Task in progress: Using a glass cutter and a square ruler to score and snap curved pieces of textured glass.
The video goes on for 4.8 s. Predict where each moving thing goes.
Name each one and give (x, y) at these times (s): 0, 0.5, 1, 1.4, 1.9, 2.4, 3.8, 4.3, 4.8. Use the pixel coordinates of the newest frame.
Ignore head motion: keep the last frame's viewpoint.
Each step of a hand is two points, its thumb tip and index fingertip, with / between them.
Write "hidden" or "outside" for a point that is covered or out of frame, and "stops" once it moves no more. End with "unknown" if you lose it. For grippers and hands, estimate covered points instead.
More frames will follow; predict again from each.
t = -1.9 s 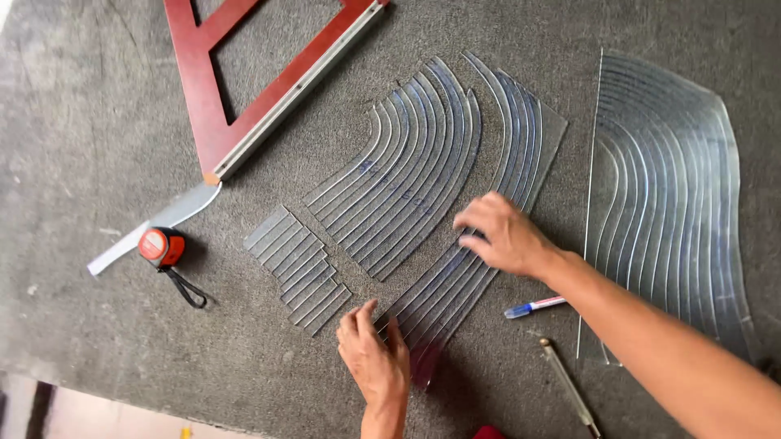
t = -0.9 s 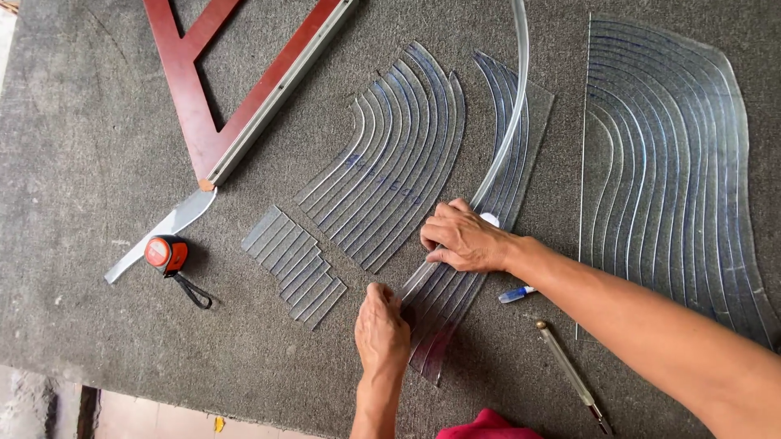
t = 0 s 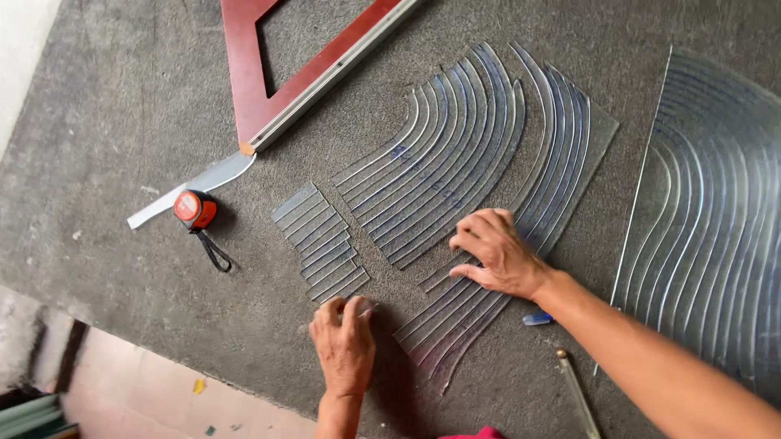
long curved glass strip: (517, 213) (498, 209) (485, 202) (472, 192) (472, 192) (472, 192) (472, 192) hidden hidden
long curved glass strip: (525, 219) (525, 219) (525, 219) (515, 218) (520, 220) (510, 220) (502, 198) (490, 201) (490, 191)
left hand: (370, 309)/(360, 293) (428, 292)/(370, 255) (408, 284)/(351, 256) (435, 328)/(405, 317) (421, 321)/(414, 314) (396, 332)/(387, 337) (413, 293)/(369, 273) (413, 301)/(360, 275) (413, 300)/(353, 270)
right hand: (450, 271)/(457, 244) (505, 197)/(514, 204) (496, 199)/(507, 192) (456, 286)/(459, 268) (450, 289)/(464, 278) (434, 295)/(451, 291) (503, 190)/(521, 179) (489, 172)/(500, 141) (517, 125)/(508, 95)

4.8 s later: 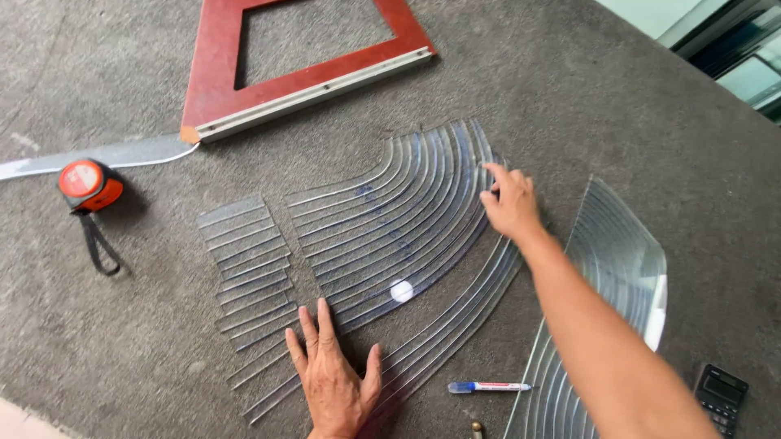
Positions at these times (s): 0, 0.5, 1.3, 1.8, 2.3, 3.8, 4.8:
long curved glass strip: hidden (492, 267) (492, 267) (480, 298) (493, 302) (497, 269) (465, 277)
long curved glass strip: hidden hidden hidden hidden hidden (515, 296) (485, 310)
left hand: (377, 349)/(321, 307) (373, 351)/(319, 305) (357, 337)/(318, 313) (381, 402)/(359, 392) (404, 392)/(388, 413) (354, 378)/(326, 353) (376, 416)/(356, 394)
right hand: (490, 195)/(487, 166) (483, 188)/(482, 154) (486, 229)/(492, 231) (425, 366)/(426, 352) (426, 363)/(436, 364) (448, 312)/(461, 292) (438, 365)/(433, 346)

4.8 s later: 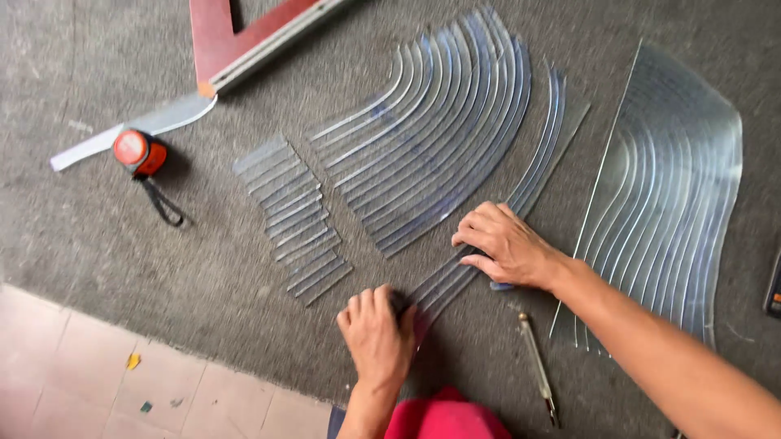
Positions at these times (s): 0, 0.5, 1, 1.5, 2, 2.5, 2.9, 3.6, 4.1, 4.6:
long curved glass strip: (506, 207) (519, 220) (518, 223) (528, 185) (497, 205) (502, 188) (499, 181) (499, 181) hidden hidden
long curved glass strip: hidden hidden hidden hidden hidden (528, 220) (514, 222) (524, 228) (534, 209) (513, 195)
left hand: (410, 312)/(390, 295) (424, 296)/(415, 289) (420, 298)/(411, 318) (391, 295)/(355, 277) (419, 280)/(371, 247) (410, 274)/(357, 247) (431, 327)/(401, 300) (436, 308)/(428, 326) (382, 324)/(360, 311) (431, 278)/(396, 246)
right hand: (462, 263)/(457, 247) (456, 271)/(460, 261) (447, 274)/(461, 274) (517, 198)/(525, 186) (509, 199)/(522, 192) (502, 187)/(517, 181) (469, 270)/(463, 250) (454, 281)/(468, 283) (462, 248)/(469, 237) (508, 196)/(520, 184)

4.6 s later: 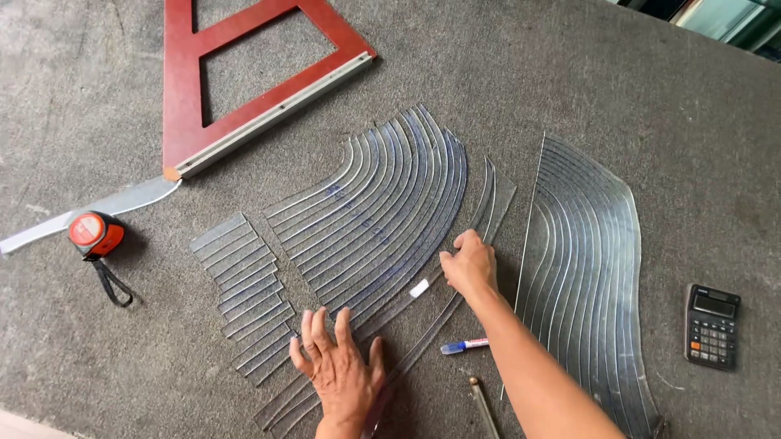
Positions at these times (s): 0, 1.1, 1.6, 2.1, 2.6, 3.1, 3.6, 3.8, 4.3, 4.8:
flared glass edge strip: (470, 280) (463, 285) (463, 301) (462, 296) (451, 281) (469, 255) (527, 300) (527, 300) (425, 288) (411, 268)
short curved glass end piece: hidden hidden (374, 393) (359, 416) (350, 421) (340, 426) (330, 431) stops
left hand: (380, 340)/(343, 310) (389, 401)/(368, 387) (376, 380)/(372, 399) (361, 424)/(338, 408) (383, 368)/(336, 323) (379, 353)/(319, 312) (351, 378)/(311, 329) (346, 360)/(341, 301) (334, 343)/(371, 299) (331, 346)/(368, 313)
right hand: (449, 255)/(458, 243) (436, 346)/(427, 323) (415, 344)/(430, 339) (408, 338)/(415, 323) (463, 261)/(476, 256) (459, 245)/(475, 230) (434, 312)/(451, 282) (389, 365)/(429, 321) (345, 354)/(384, 324) (342, 353)/(380, 326)

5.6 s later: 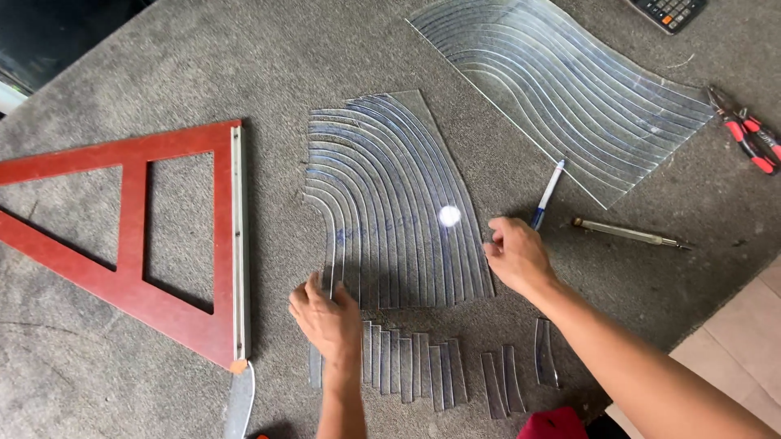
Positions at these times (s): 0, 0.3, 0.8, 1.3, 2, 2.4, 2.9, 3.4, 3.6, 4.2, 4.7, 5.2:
set of curved glass strips: (393, 205) (398, 213) (403, 211) (397, 210) (390, 214) (391, 209) (396, 206) (394, 208) (412, 209) stops
flared glass edge strip: (466, 189) (464, 198) (471, 195) (464, 190) (457, 179) (456, 174) (462, 170) (463, 173) (481, 179) stops
short curved glass end piece: (545, 352) (545, 352) (545, 352) (545, 352) (545, 352) (545, 352) (545, 352) (545, 352) (545, 352) (545, 352) (556, 371) (558, 374)
left hand: (343, 287)/(324, 275) (347, 295)/(329, 284) (372, 307)/(340, 288) (398, 316)/(345, 293) (480, 292)/(454, 244) (486, 286)/(461, 236) (459, 301)/(433, 245) (469, 292)/(435, 235) (401, 309)/(384, 296) (466, 411)/(437, 396) (481, 423)/(420, 384) (530, 433)/(476, 381)
right hand: (489, 249)/(492, 228) (484, 247)/(483, 238) (485, 241)/(488, 231) (484, 229)/(484, 220) (490, 288)/(490, 232) (488, 281)/(486, 230) (485, 280)/(489, 220) (480, 281)/(481, 230) (527, 330)/(516, 322) (472, 360)/(460, 350) (533, 384)/(518, 338) (568, 422)/(557, 358)

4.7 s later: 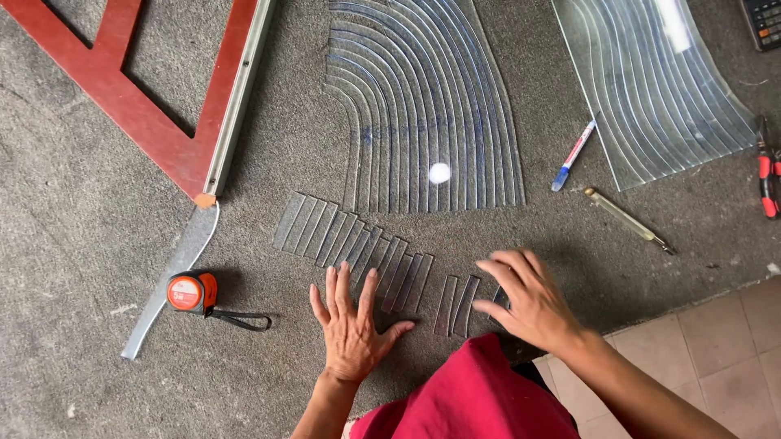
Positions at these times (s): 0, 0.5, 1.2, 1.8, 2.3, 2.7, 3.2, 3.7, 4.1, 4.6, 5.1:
set of short glass offcuts: (356, 250) (358, 253) (361, 253) (359, 261) (355, 262) (353, 257) (348, 263) stops
short curved glass end piece: (498, 302) (498, 305) (462, 303) (447, 294) (413, 232) (404, 226) (374, 225) (374, 236) (383, 230) (452, 248) (444, 239)
short glass offcut: (447, 305) (447, 305) (433, 296) (410, 294) stops
short glass offcut: (466, 306) (466, 306) (449, 293) (424, 302) stops
left hand: (415, 322)/(373, 270) (456, 343)/(428, 284) (436, 333)/(398, 287) (355, 276)/(319, 247) (324, 223)/(311, 193) (326, 228)/(311, 201) (327, 235)/(307, 214) (311, 204)/(316, 179) (331, 203)/(326, 176) (376, 231)/(346, 161) (394, 229)/(377, 152)
right hand: (475, 305)/(480, 261) (493, 343)/(507, 289) (455, 312)/(465, 285) (445, 308)/(453, 303) (418, 228)/(412, 231) (410, 221)/(406, 228) (380, 217)/(376, 225) (392, 222)/(388, 229) (402, 216)/(401, 223) (467, 238)/(463, 240) (465, 230)/(461, 233)

